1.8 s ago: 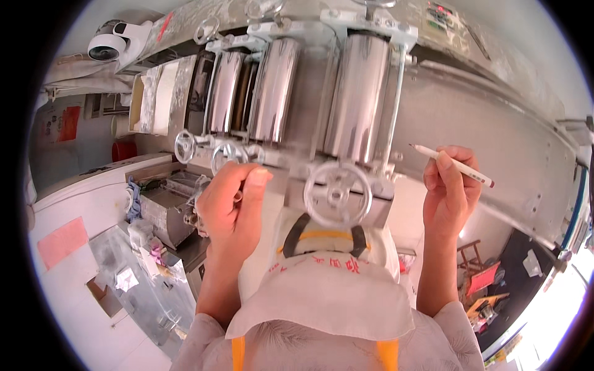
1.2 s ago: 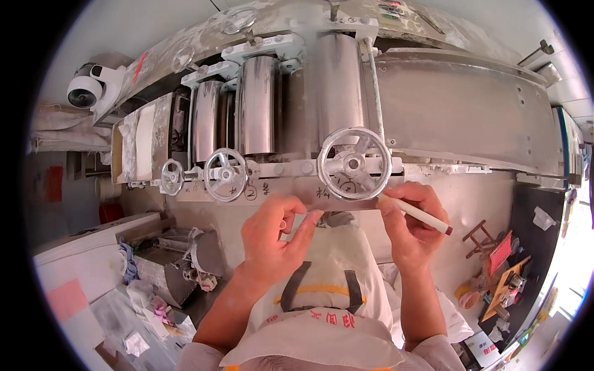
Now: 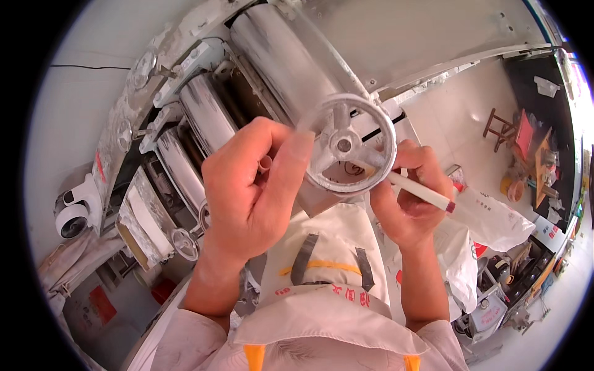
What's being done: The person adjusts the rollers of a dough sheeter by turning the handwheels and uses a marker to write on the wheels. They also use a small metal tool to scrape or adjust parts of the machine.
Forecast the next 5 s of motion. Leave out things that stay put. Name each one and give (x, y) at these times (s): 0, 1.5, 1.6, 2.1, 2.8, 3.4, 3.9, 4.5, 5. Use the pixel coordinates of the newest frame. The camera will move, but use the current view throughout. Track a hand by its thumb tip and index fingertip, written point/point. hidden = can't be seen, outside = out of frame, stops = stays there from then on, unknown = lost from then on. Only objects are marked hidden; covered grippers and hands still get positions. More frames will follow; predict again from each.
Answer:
white marker with maroon end: (418, 190) (408, 181) (408, 180) (412, 169) (415, 154) (415, 153) (415, 152) (415, 154) (448, 164)
left hand: (303, 136)/(293, 157) (303, 132)/(296, 154) (305, 133)/(295, 153) (306, 132)/(296, 155) (305, 135)/(297, 153) (305, 135)/(295, 155) (307, 135)/(296, 156) (307, 134)/(296, 157) (274, 123)/(280, 153)
right hand: (374, 177)/(386, 170) (371, 167)/(382, 165) (371, 169)/(380, 164) (367, 165)/(376, 152) (362, 154)/(377, 148) (360, 153)/(374, 145) (359, 152)/(374, 146) (361, 155)/(374, 145) (412, 154)/(422, 147)

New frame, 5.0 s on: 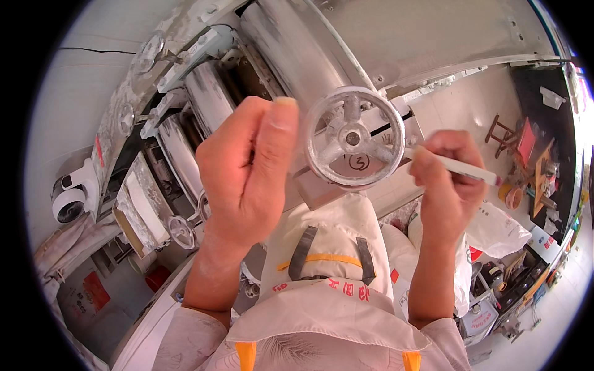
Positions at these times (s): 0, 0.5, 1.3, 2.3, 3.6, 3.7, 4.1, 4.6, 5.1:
white marker with maroon end: (452, 165) (450, 211) (438, 223) outside (189, 9) (189, 11) (192, 18) (185, 14) hidden
left hand: (282, 112)/(285, 144) (208, 158)/(235, 178) (318, 258)/(319, 249) (183, 219)/(175, 248) (230, 72)/(210, 93) (225, 67)/(201, 83) (228, 77)/(194, 80) (222, 74)/(198, 91) (214, 70)/(194, 82)
right hand: (417, 153)/(427, 147) (451, 202)/(447, 202) (441, 212)/(433, 217) outside (193, 30)/(188, 28) (193, 31)/(188, 30) (194, 39)/(186, 38) (189, 36)/(186, 34) unknown

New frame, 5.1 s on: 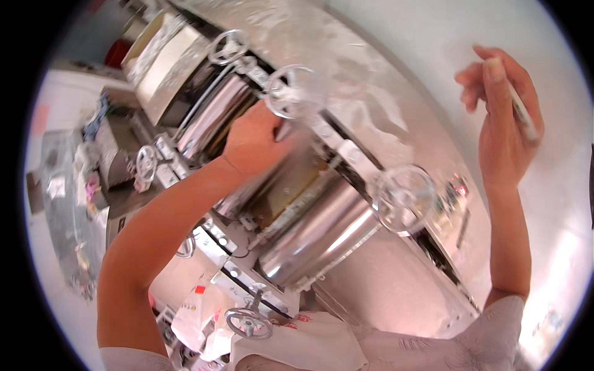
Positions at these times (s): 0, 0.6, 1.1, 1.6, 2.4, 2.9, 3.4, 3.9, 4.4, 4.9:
white marker with maroon end: (519, 109) (472, 149) (444, 111) stops
left hand: (305, 134)/(292, 109) (291, 109)/(284, 106) (273, 124)/(303, 113) (278, 124)/(304, 114) (280, 126)/(301, 115) (280, 125)/(300, 115) (277, 125)/(297, 117) (277, 126)/(298, 116) (279, 125)/(300, 116) (295, 128)/(289, 140)
right hand: (489, 68)/(476, 61) (460, 140)/(462, 130) (433, 108)/(435, 97) stops

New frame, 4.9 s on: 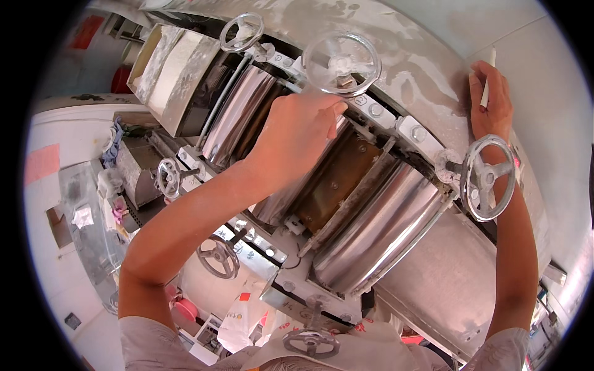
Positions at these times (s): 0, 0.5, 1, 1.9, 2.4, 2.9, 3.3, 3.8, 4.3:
white marker with maroon end: (488, 81) (487, 81) (469, 49) (406, 84) (405, 76) (405, 79) stops
left hand: (335, 112)/(330, 127) (310, 122)/(293, 129) (311, 117)/(301, 122) (315, 137)/(304, 135) (313, 134)/(303, 133) (309, 132)/(309, 114) (327, 116)/(305, 40) (365, 118)/(335, 35) (363, 109)/(343, 35)
right hand: (475, 77)/(477, 66) (475, 76)/(477, 66) (464, 36)/(441, 36) (365, 98)/(379, 88) (364, 90)/(376, 83) (368, 91)/(378, 84) stops

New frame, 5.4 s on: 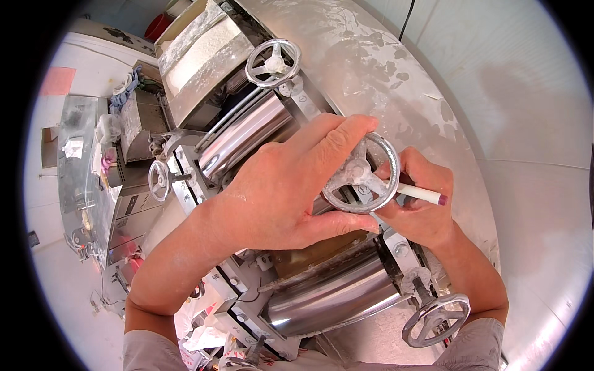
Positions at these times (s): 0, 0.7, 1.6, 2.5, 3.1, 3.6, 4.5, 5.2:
white marker with maroon end: (415, 192) (415, 191) (415, 191) (438, 167) (440, 145) hidden (225, 358) outside
left hand: (360, 227)/(368, 122) (359, 227)/(366, 122) (358, 227)/(366, 123) (338, 209)/(363, 120) (141, 215)/(148, 228) (184, 210)/(179, 217) (214, 227)/(218, 222) (210, 246)/(210, 243)
right hand: (367, 187)/(391, 182) (370, 189)/(391, 182) (368, 188)/(392, 183) (396, 173)/(406, 173) (410, 148)/(412, 151) unknown

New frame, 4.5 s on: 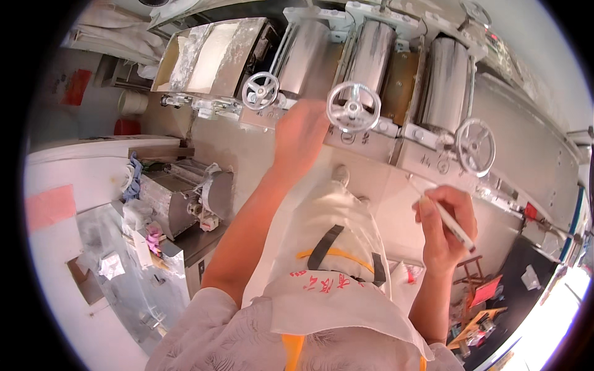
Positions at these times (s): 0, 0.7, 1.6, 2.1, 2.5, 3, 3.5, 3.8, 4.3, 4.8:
white marker with maroon end: (443, 214) (483, 239) (438, 73) (425, 73) (426, 79) (407, 80) (390, 81) (393, 83) (395, 82) (397, 80)
small marker cap: hidden hidden (307, 156) (312, 156) (316, 160) (314, 153) (330, 154) (341, 155) hidden hidden
left hand: (328, 114)/(329, 108) (335, 137)/(334, 127) (318, 137)/(313, 129) (320, 134)/(312, 129) (323, 136)/(318, 134) (323, 127)/(315, 126) (304, 138)/(305, 129) (391, 133)/(315, 124) (383, 110)/(322, 99) (386, 110)/(324, 96)
right hand: (424, 203)/(432, 195) (473, 226)/(481, 218) (427, 83)/(421, 74) (414, 86)/(408, 79) (415, 95)/(410, 87) (397, 97)/(396, 93) (383, 101)/(379, 100) stops

